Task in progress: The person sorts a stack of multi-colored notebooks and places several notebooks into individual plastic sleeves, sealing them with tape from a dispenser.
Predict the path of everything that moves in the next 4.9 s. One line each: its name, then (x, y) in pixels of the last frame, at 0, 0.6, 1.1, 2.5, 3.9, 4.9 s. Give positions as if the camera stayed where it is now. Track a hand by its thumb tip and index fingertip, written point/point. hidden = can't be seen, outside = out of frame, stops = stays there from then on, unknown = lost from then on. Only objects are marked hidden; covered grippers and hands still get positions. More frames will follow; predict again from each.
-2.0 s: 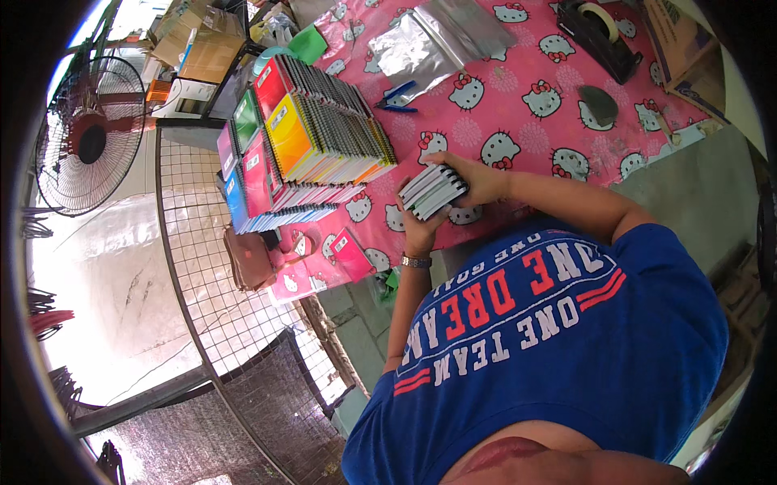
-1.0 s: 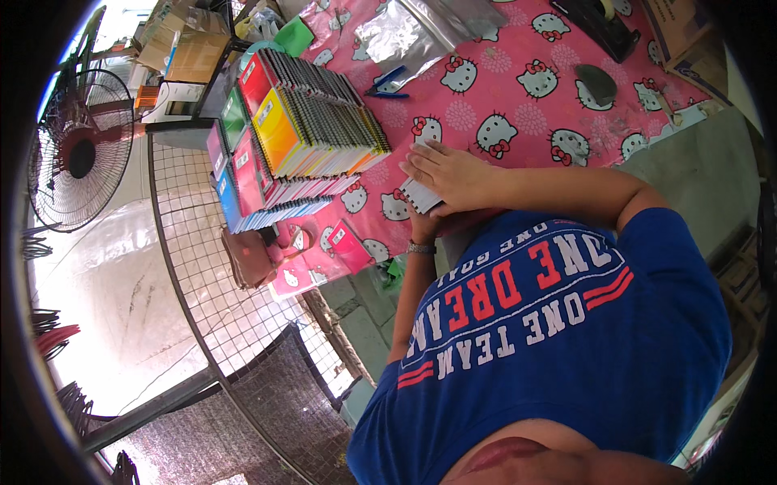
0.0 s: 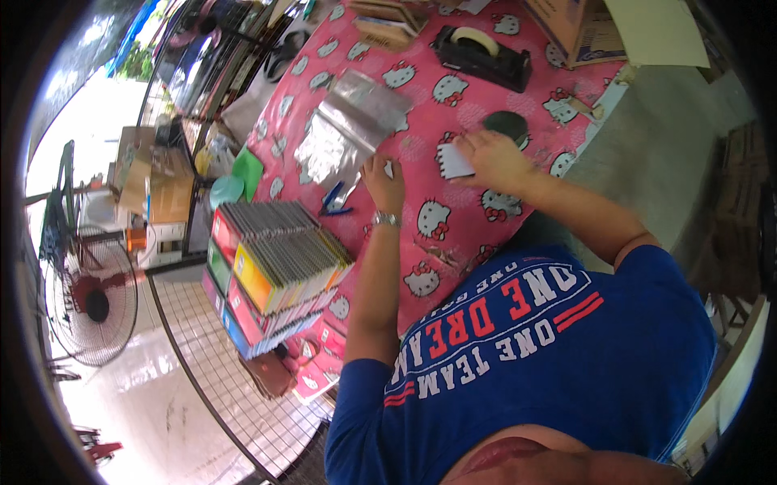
bundle of small spiral notebooks: (459, 160) (449, 171) (454, 171) (464, 174) (452, 195) (451, 192)
clear plastic sleeve: hidden (359, 115) (362, 111) (447, 193) (456, 201) (441, 184)
left hand: (397, 160)/(389, 156) (374, 128)/(372, 132) (378, 122)/(379, 120) (471, 246)/(473, 235) (438, 198)/(425, 189) (440, 192)/(401, 141)
right hand: (459, 179)/(461, 139) (454, 194)/(453, 153) (457, 193)/(456, 152) (466, 142)/(480, 146) (460, 190)/(458, 184) (447, 177)/(444, 172)

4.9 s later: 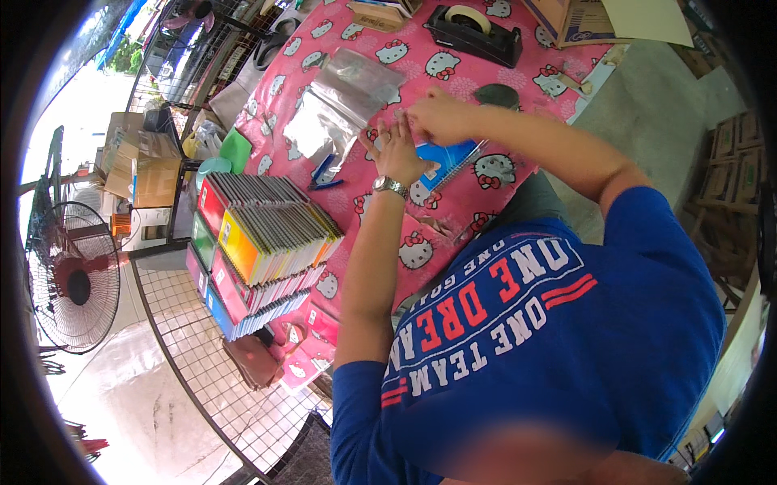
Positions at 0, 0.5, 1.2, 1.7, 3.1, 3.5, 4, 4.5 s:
left hand: (434, 159)/(396, 107) (436, 165)/(427, 146) (435, 164)/(432, 160) (442, 172)/(434, 162) (444, 179)/(434, 161) stops
right hand: (441, 145)/(438, 141) (443, 156)/(437, 153) (457, 214)/(438, 174) (487, 52)/(487, 43) (496, 44)/(505, 49) (511, 63)/(510, 64) (437, 144)/(441, 146) (452, 163)/(454, 145)

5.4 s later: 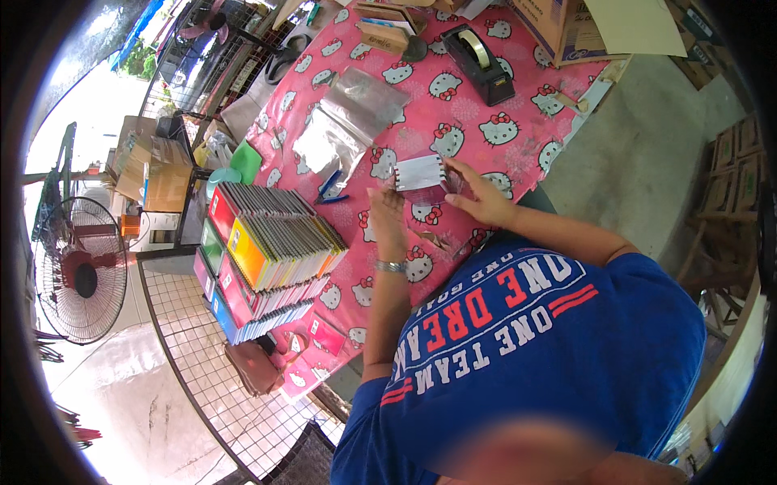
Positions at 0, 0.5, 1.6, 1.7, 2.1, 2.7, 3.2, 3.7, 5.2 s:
bundle of small spiral notebooks: (420, 173) (420, 195) (413, 193) (416, 193) (420, 186) (423, 190) (423, 193) (414, 193) (408, 189)
clear plastic sleeve: (420, 178) (420, 192) (413, 188) (416, 188) (421, 182) (423, 187) (419, 188) (414, 188) (408, 188)
left hand: (371, 186)/(394, 174) (400, 214)/(397, 191) (413, 214)/(410, 197) (420, 212)/(413, 199) (464, 223)/(439, 184) (454, 221)/(436, 190) (453, 220)/(437, 187) (426, 221)/(412, 193) (410, 194)/(406, 186)
right hand: (449, 203)/(443, 161) (429, 224)/(447, 168) (443, 227)/(423, 202) (440, 221)/(424, 197) (493, 74)/(497, 79) (459, 109)/(460, 115) (426, 184)/(434, 173) (443, 225)/(438, 204) (422, 183)/(408, 146)

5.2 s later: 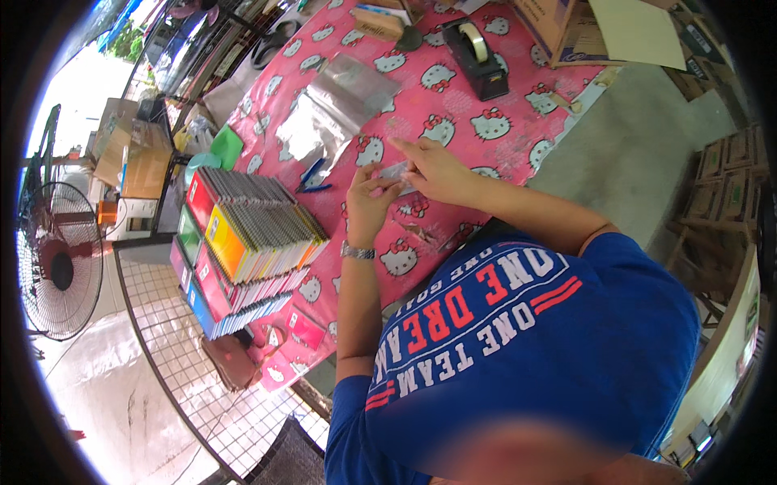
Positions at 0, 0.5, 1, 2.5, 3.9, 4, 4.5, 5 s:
clear plastic sleeve: (397, 178) (410, 177) (413, 178) (400, 185) (395, 178) (395, 176) (400, 173) (402, 173)
left hand: (399, 185)/(395, 176) (402, 183)/(391, 163) (402, 183)/(399, 166) (386, 184)/(374, 177) (390, 198)/(388, 184) (396, 196)/(394, 185) (446, 211)/(423, 175) (437, 204)/(422, 176)
right hand: (412, 173)/(400, 135) (487, 68)/(488, 74) (426, 121)/(431, 125) (406, 163)/(401, 136) (425, 223)/(404, 194) (423, 219)/(404, 193) (492, 69)/(494, 73) (479, 111)/(480, 110)

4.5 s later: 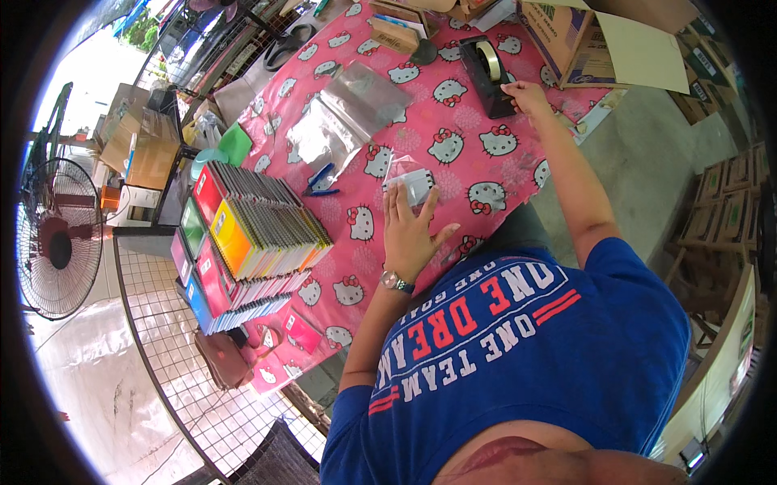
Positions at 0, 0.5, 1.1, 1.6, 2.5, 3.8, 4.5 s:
clear plastic sleeve: (409, 183) (410, 183) (408, 183) (407, 186) (414, 198) (411, 191) (413, 190)
left hand: (451, 223)/(431, 186) (443, 215)/(430, 187) (441, 215)/(426, 182) (406, 207)/(407, 194) (410, 209)/(407, 185) (405, 194)/(399, 175) (407, 193)/(398, 163)
right hand: (502, 87)/(504, 91) (487, 127)/(489, 127) (422, 181)/(432, 162) (401, 185)/(398, 165) (422, 212)/(399, 174) (516, 98)/(516, 99) (411, 176)/(414, 154)

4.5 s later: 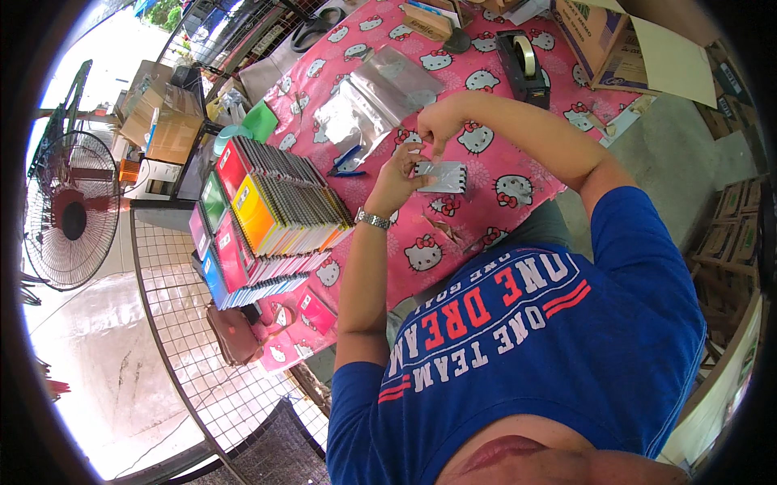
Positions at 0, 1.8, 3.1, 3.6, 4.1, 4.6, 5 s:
bundle of small spiral notebooks: (441, 178) (462, 186) (590, 45) (570, 21) stops
clear plastic sleeve: (441, 178) (462, 186) (590, 45) (570, 21) stops
open cardboard box: (622, 44) (723, 95) (646, 29) stops
purple spiral notebook: (199, 229) (199, 229) (199, 229) (199, 229) (199, 229) (205, 221) (205, 211)
left hand: (434, 181)/(426, 150) (441, 210)/(443, 157) (459, 190)/(439, 164) (436, 229)/(431, 219) (283, 235)/(282, 226) (197, 234)/(197, 237) (214, 214)/(201, 218)
right hand: (439, 164)/(443, 143) (727, 87)/(730, 86) (590, 53)/(590, 61) (546, 41)/(555, 32) (431, 41)/(426, 33) (224, 188)/(224, 179) (222, 189)/(226, 167)

